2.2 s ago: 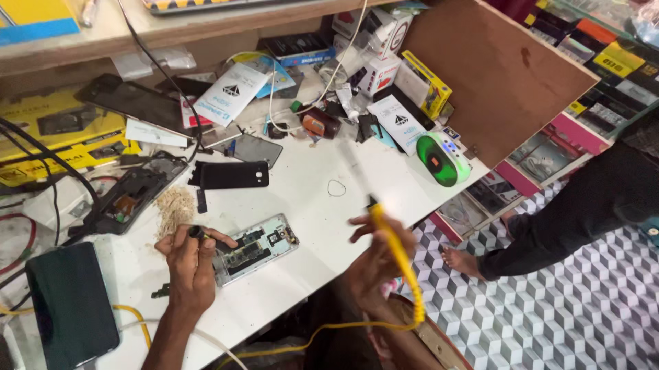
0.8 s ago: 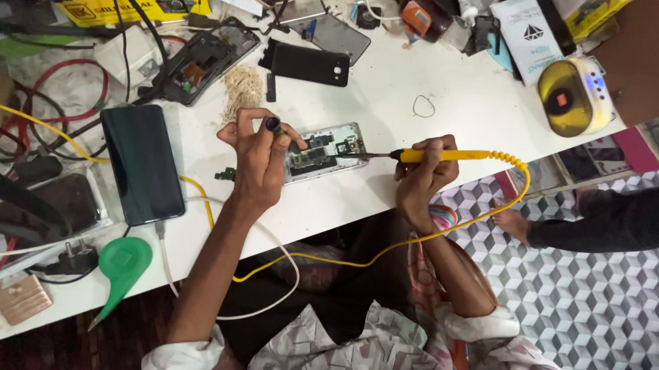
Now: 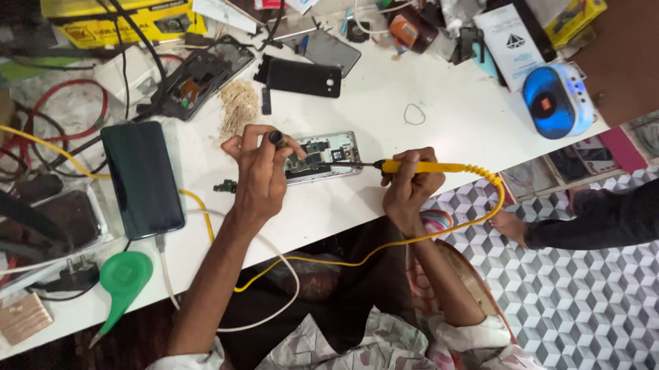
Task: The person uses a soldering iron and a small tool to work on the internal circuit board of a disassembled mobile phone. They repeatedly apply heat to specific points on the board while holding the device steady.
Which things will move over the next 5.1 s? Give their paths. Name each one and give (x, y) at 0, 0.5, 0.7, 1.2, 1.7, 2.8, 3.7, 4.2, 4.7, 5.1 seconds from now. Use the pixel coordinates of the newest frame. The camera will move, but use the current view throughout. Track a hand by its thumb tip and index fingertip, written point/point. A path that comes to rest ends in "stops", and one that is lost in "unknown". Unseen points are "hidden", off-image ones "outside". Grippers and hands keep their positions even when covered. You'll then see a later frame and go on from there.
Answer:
yellow soldering iron: (399, 166) (402, 169) (404, 173) (405, 181) (398, 175) (408, 174) (407, 171) (405, 176) (402, 175) (398, 176)
small black and yellow screwdriver: (279, 142) (268, 139) (262, 137) (256, 139) (275, 134) (303, 213) (270, 192) (293, 185) (308, 179) (294, 165)
left hand: (285, 146)/(290, 146) (269, 140)/(279, 133) (264, 142)/(263, 121) (254, 139)/(265, 129) (271, 138)/(286, 134) (299, 214)/(307, 200) (273, 192)/(282, 177) (292, 189)/(300, 172) (309, 188)/(317, 177) (296, 173)/(306, 160)
right hand: (414, 153)/(400, 160) (418, 157)/(404, 165) (420, 158)/(407, 166) (420, 171)/(409, 174) (413, 165)/(401, 169) (428, 168)/(415, 172) (428, 165)/(416, 170) (425, 169)/(412, 174) (420, 168)/(407, 172) (417, 167)/(405, 171)

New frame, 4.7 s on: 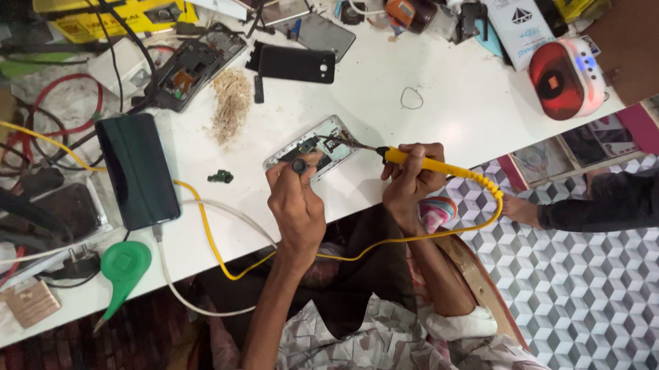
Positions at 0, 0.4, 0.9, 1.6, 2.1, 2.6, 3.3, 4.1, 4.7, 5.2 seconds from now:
yellow soldering iron: (401, 157) (397, 158) (396, 159) (398, 161) (397, 152) (397, 161) (396, 164) (345, 125) (328, 121) (352, 119)
small black and yellow screwdriver: (303, 163) (288, 150) (285, 151) (289, 143) (292, 150) (284, 150) (288, 146) (297, 147) (286, 140) (284, 141)
left hand: (304, 172)/(312, 161) (290, 157)/(299, 144) (287, 156)/(295, 151) (282, 151)/(295, 141) (291, 160)/(298, 153) (286, 156)/(292, 149) (288, 151)/(296, 144) (299, 154)/(302, 151) (284, 153)/(299, 153) (284, 149)/(296, 148)
right hand: (420, 149)/(406, 154) (416, 148)/(404, 153) (416, 149)/(403, 153) (419, 150)/(405, 156) (418, 142)/(405, 150) (419, 148)/(407, 154) (419, 150)/(407, 159) (321, 124)/(334, 139) (309, 131)/(319, 134) (329, 122)/(339, 138)

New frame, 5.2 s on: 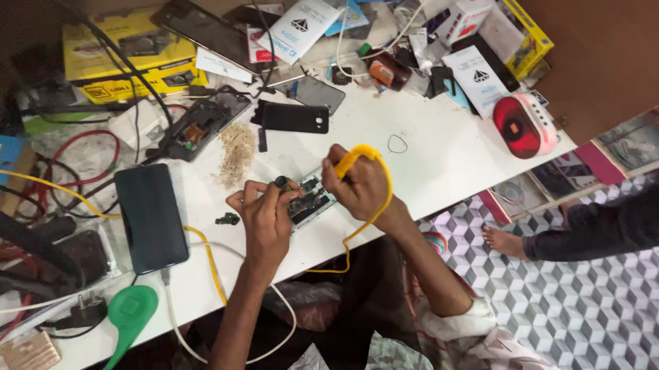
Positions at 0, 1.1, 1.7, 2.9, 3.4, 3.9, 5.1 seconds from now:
yellow soldering iron: (346, 162) (358, 168) (358, 173) (340, 147) (353, 165) (356, 167) (385, 173)
small black and yellow screwdriver: (287, 186) (278, 184) (281, 178) (273, 182) (277, 177) (264, 177) (273, 221)
opened silver phone with exposed circuit board: (310, 197) (309, 192) (309, 187) (307, 191) (306, 189) (307, 187) (307, 182)
left hand: (287, 193)/(298, 192) (281, 187)/(292, 184) (283, 185)/(294, 184) (277, 191)/(287, 192) (277, 188)/(288, 183) (271, 183)/(281, 183) (273, 224)/(284, 212)
right hand: (326, 166)/(336, 180) (339, 169)/(338, 172) (337, 167)/(348, 179) (318, 156)/(325, 161) (332, 159)/(339, 176) (353, 153)/(351, 168) (400, 174)/(392, 167)

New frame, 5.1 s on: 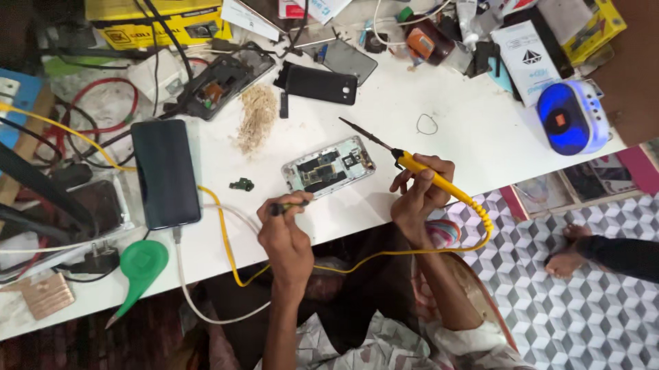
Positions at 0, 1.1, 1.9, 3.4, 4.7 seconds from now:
small black and yellow screwdriver: (288, 207) (299, 188) (293, 200) (309, 194) (302, 204)
opened silver phone with exposed circuit board: (328, 168) (319, 181) (323, 181) (329, 178) (319, 187)
left hand: (288, 209)/(300, 198) (302, 186)/(311, 179) (293, 204)/(301, 192) (311, 201)/(304, 188) (282, 201)/(294, 180)

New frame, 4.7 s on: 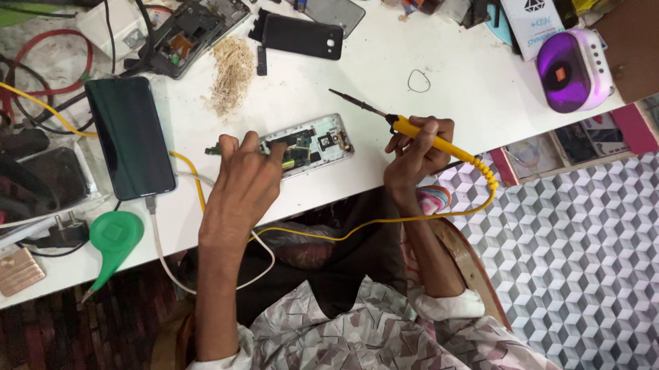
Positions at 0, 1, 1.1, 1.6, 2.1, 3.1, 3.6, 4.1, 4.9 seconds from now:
yellow soldering iron: (410, 128) (409, 126) (412, 124) (417, 136) (404, 139) (404, 142) (405, 141) (395, 138) (368, 118)
small black and yellow screwdriver: (285, 164) (256, 128) (262, 125) (264, 118) (274, 125) (284, 124) stops
left hand: (263, 160)/(276, 137) (264, 137)/(279, 137) (267, 128)/(284, 138) (268, 121)/(284, 121) (279, 127)/(293, 135) (287, 125)/(293, 139) (288, 127)/(291, 143) (286, 127)/(292, 141) (282, 129)/(290, 142)
right hand: (435, 125)/(416, 126) (428, 134)/(419, 118) (415, 132)/(419, 117) (446, 122)/(423, 132) (431, 117)/(409, 134) (431, 120)/(411, 136) (433, 122)/(412, 137) (411, 112)/(396, 135) (351, 99)/(355, 129)

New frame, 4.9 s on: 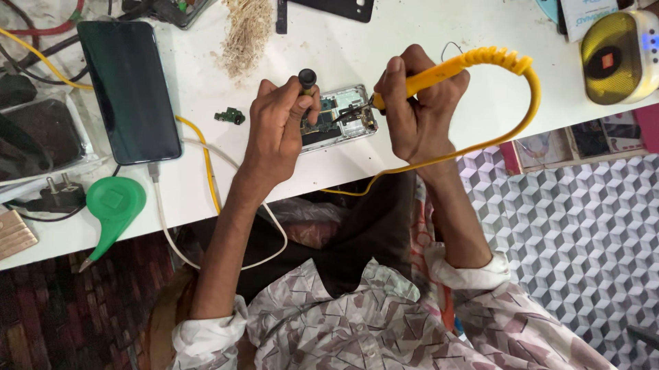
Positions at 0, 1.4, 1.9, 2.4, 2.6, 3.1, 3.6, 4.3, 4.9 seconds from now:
yellow soldering iron: (407, 87) (402, 84) (418, 97) (430, 94) (447, 100) (424, 121) (418, 122) (416, 130) (410, 134)
small black and yellow screwdriver: (307, 88) (309, 84) (303, 81) (299, 78) (300, 81) (297, 75) (300, 78) (297, 73) (282, 77)
left hand: (309, 91)/(314, 108) (313, 89)/(321, 99) (308, 83)/(316, 94) (306, 82)/(314, 98) (307, 85)/(315, 98) (305, 84)/(314, 96) (309, 85)/(315, 93) (302, 84)/(308, 98) (289, 83)/(296, 93)
right hand: (392, 63)/(390, 99) (375, 84)/(385, 94) (408, 90)/(408, 90) (445, 77)/(430, 87) (479, 95)/(456, 95) (455, 110)/(433, 114) (448, 109)/(426, 119) (440, 119)/(422, 129) (429, 121)/(413, 132)

